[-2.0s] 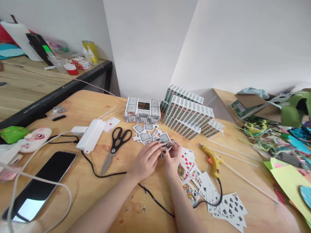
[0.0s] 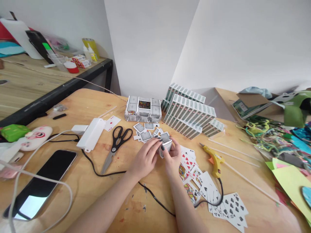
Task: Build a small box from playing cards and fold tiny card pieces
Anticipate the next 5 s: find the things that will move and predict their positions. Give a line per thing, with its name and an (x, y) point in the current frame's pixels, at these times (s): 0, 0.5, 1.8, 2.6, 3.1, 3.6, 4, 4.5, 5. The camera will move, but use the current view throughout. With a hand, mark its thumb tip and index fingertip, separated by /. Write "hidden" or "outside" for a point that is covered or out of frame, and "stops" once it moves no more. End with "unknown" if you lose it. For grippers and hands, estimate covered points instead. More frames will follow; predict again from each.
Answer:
small folded playing-card box: (165, 148) (166, 148) (163, 146) (163, 148) (160, 148) (156, 149) (156, 146) stops
left hand: (155, 153)/(163, 142) (157, 154)/(163, 142) (159, 157)/(159, 140) (141, 142)/(150, 133) (144, 142)/(149, 132) (149, 144)/(151, 133) (150, 142)/(152, 134) (150, 142)/(151, 136) (154, 147)/(155, 137)
right hand: (164, 148)/(171, 137) (163, 148)/(171, 138) (158, 149)/(165, 138) (157, 150)/(168, 140) (154, 152)/(166, 140) (150, 156)/(159, 142) (152, 152)/(163, 142) (157, 148)/(164, 145) (159, 148)/(161, 141)

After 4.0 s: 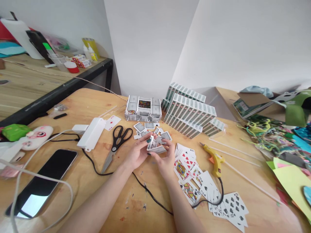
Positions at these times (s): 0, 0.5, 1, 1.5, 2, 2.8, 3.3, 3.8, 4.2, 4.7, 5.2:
left hand: (150, 142)/(152, 134) (150, 142)/(152, 135) (154, 146)/(155, 136) (154, 146)/(154, 134) (153, 145)/(151, 133) (148, 141)/(150, 131) (150, 141)/(151, 132) (149, 140)/(150, 132) (147, 138)/(146, 132) (145, 137)/(141, 134) (151, 142)/(149, 132)
right hand: (152, 152)/(163, 141) (157, 148)/(164, 144) (159, 147)/(161, 140) (161, 146)/(161, 141) (160, 147)/(162, 141) (160, 147)/(160, 143) (160, 148)/(161, 143) (164, 144)/(163, 142) (166, 144)/(164, 143) (165, 144)/(165, 143) (163, 145)/(162, 142)

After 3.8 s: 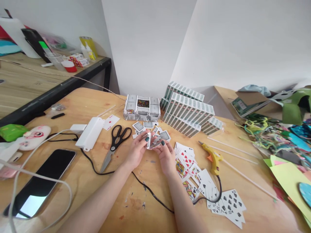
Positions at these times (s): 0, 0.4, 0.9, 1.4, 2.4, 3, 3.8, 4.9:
small folded playing-card box: (153, 142) (152, 141) (151, 141) (153, 141) (156, 144) (156, 146) (158, 149) (160, 155)
left hand: (148, 139)/(149, 131) (146, 138)/(145, 131) (144, 136)/(140, 133) (150, 142)/(148, 132) (154, 152)/(155, 138) (153, 152)/(159, 140) (154, 154)/(162, 145) (156, 160)/(163, 153)
right hand: (163, 143)/(162, 141) (165, 143)/(163, 141) (164, 143)/(164, 142) (162, 144)/(161, 141) (161, 150)/(161, 136) (160, 145)/(161, 138) (163, 144)/(161, 138) (158, 150)/(158, 148)

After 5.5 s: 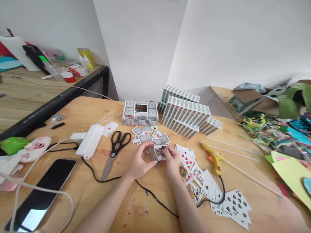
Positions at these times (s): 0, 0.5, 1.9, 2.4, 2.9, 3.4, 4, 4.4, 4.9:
left hand: (156, 161)/(153, 144) (156, 161)/(153, 145) (153, 156)/(158, 144) (153, 156)/(158, 146) (153, 155)/(161, 147) (152, 155)/(160, 148) (154, 156)/(162, 145) stops
right hand: (163, 149)/(161, 148) (164, 148)/(161, 147) (162, 147)/(156, 145) (160, 148)/(156, 144) (162, 148)/(158, 147) (159, 150)/(158, 152) (160, 148)/(159, 153) (163, 146)/(161, 154) (158, 149)/(157, 146)

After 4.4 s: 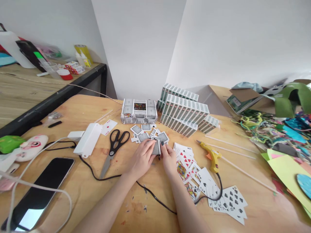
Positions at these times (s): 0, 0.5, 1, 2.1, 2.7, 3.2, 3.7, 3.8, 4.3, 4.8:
right hand: (162, 144)/(159, 152) (157, 147)/(156, 144) (158, 146)/(157, 145) (162, 147)/(159, 145) (163, 149)/(159, 144) (161, 149)/(157, 145) (163, 146)/(159, 151) (162, 146)/(159, 152) stops

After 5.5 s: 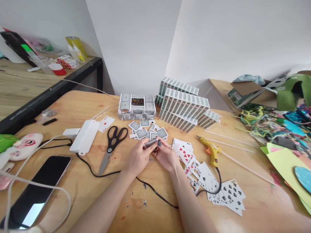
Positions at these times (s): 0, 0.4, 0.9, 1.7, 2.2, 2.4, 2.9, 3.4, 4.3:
small folded playing-card box: (152, 142) (151, 142) (149, 149) (149, 150) (148, 151) (148, 150) (149, 151) (148, 154) (149, 145)
left hand: (149, 149)/(158, 143) (149, 149)/(157, 143) (147, 143)/(150, 142) (146, 146)/(151, 146) (145, 147)/(149, 147) (146, 146)/(149, 147) (147, 145)/(148, 148) (146, 144)/(147, 147) (142, 139)/(144, 144)
right hand: (159, 145)/(158, 139) (159, 146)/(159, 138) (154, 144)/(152, 141) (154, 147)/(149, 144) (153, 148)/(148, 146) (154, 148)/(148, 145) (153, 146)/(149, 142) (148, 150)/(146, 148) (155, 143)/(157, 142)

